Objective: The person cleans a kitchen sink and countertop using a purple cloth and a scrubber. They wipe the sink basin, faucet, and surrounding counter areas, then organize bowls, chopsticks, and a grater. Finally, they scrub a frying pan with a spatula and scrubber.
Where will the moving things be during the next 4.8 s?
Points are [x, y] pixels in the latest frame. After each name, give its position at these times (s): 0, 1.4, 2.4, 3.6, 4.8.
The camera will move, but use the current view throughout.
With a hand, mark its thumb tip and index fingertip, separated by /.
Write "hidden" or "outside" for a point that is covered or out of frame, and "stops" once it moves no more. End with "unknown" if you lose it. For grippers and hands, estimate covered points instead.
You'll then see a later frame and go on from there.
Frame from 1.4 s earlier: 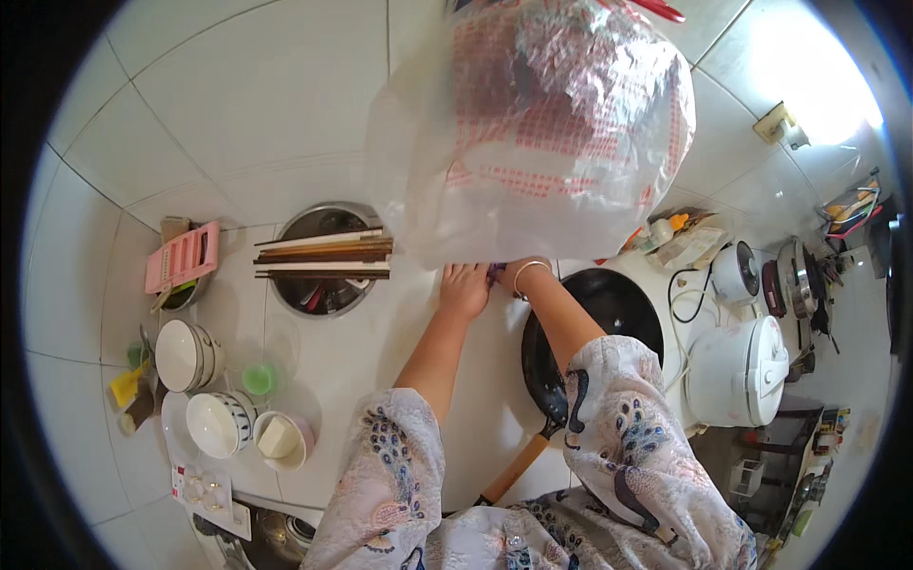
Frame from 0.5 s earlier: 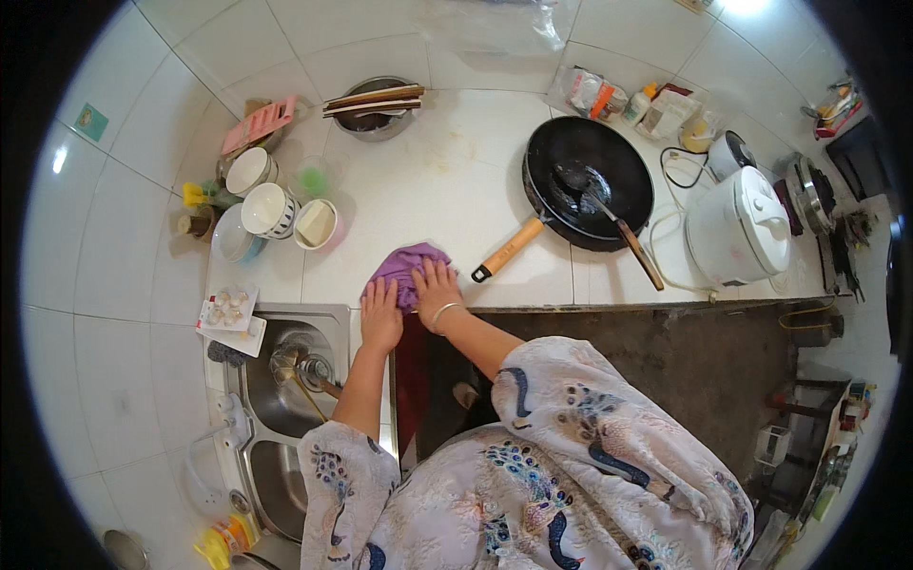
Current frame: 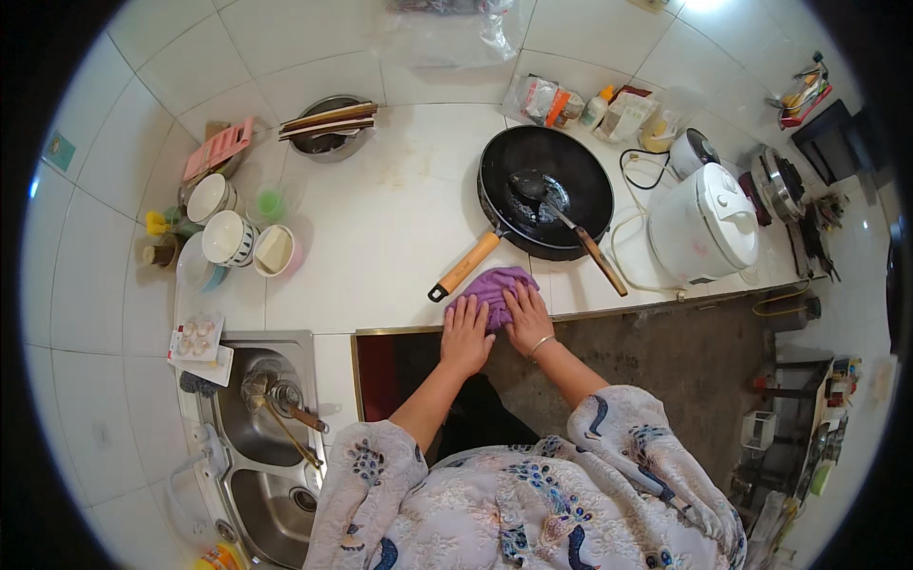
black wok with wooden handle: [545, 191] [536, 194] [541, 202] [286, 517] [293, 506]
metal spatula with wooden handle: [571, 225] [579, 207] [583, 188] [281, 458] [299, 449]
left hand: [491, 336]/[483, 303] [480, 269]/[467, 254] [451, 301]/[449, 290] outside outside
right hand: [507, 321]/[506, 289] [628, 220]/[617, 221] [620, 152]/[610, 158] [236, 438]/[246, 448] [258, 413]/[274, 416]

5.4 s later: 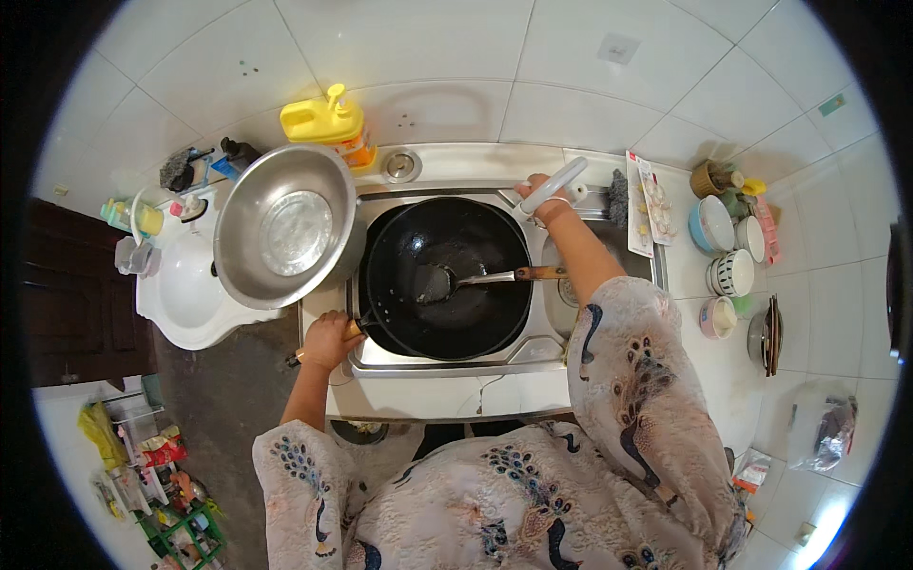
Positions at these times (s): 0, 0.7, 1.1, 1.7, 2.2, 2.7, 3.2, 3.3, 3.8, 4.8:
metal spatula with wooden handle: [502, 276] [502, 276] [502, 276] [502, 276] [502, 276] [502, 276] [502, 276] [502, 276] [502, 276] [496, 301]
steel wool scrubber: [618, 198] [618, 198] [605, 196] [511, 185] [486, 271] [369, 143] [348, 126] [346, 126] [363, 142] [497, 295]
right hand: [513, 190]/[528, 191] [551, 211]/[560, 200] [610, 208]/[621, 188] [519, 200]/[525, 182] [496, 283]/[494, 253] [369, 111]/[362, 133] [343, 89]/[349, 118] [343, 91]/[348, 115] [369, 97]/[369, 129] [494, 308]/[508, 293]

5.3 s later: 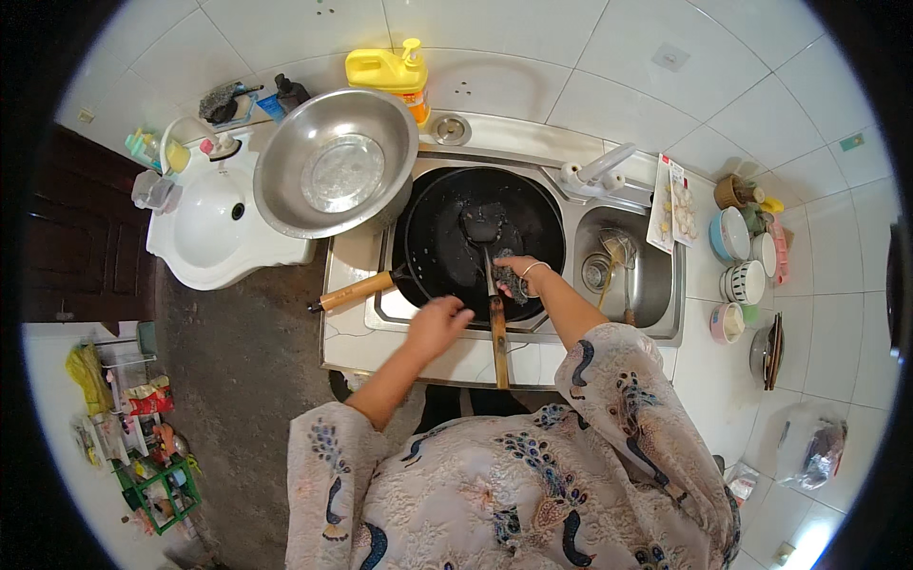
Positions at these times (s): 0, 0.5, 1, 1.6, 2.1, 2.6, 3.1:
metal spatula with wooden handle: [492, 289] [481, 294] [458, 302] [451, 310] [443, 298] [433, 285] [440, 305]
steel wool scrubber: [509, 279] [510, 241] [474, 255] [477, 261] [501, 241] [485, 245] [478, 237]
left hand: [467, 313]/[456, 307] [483, 342]/[468, 321] [448, 349]/[454, 340] [439, 365]/[446, 352] [431, 357]/[434, 348] [403, 344]/[398, 314] [394, 364]/[397, 334]
right hand: [496, 260]/[499, 274] [510, 255]/[521, 240] [493, 260]/[485, 248] [490, 263]/[482, 251] [507, 256]/[505, 245] [496, 264]/[484, 249] [494, 245]/[484, 233]

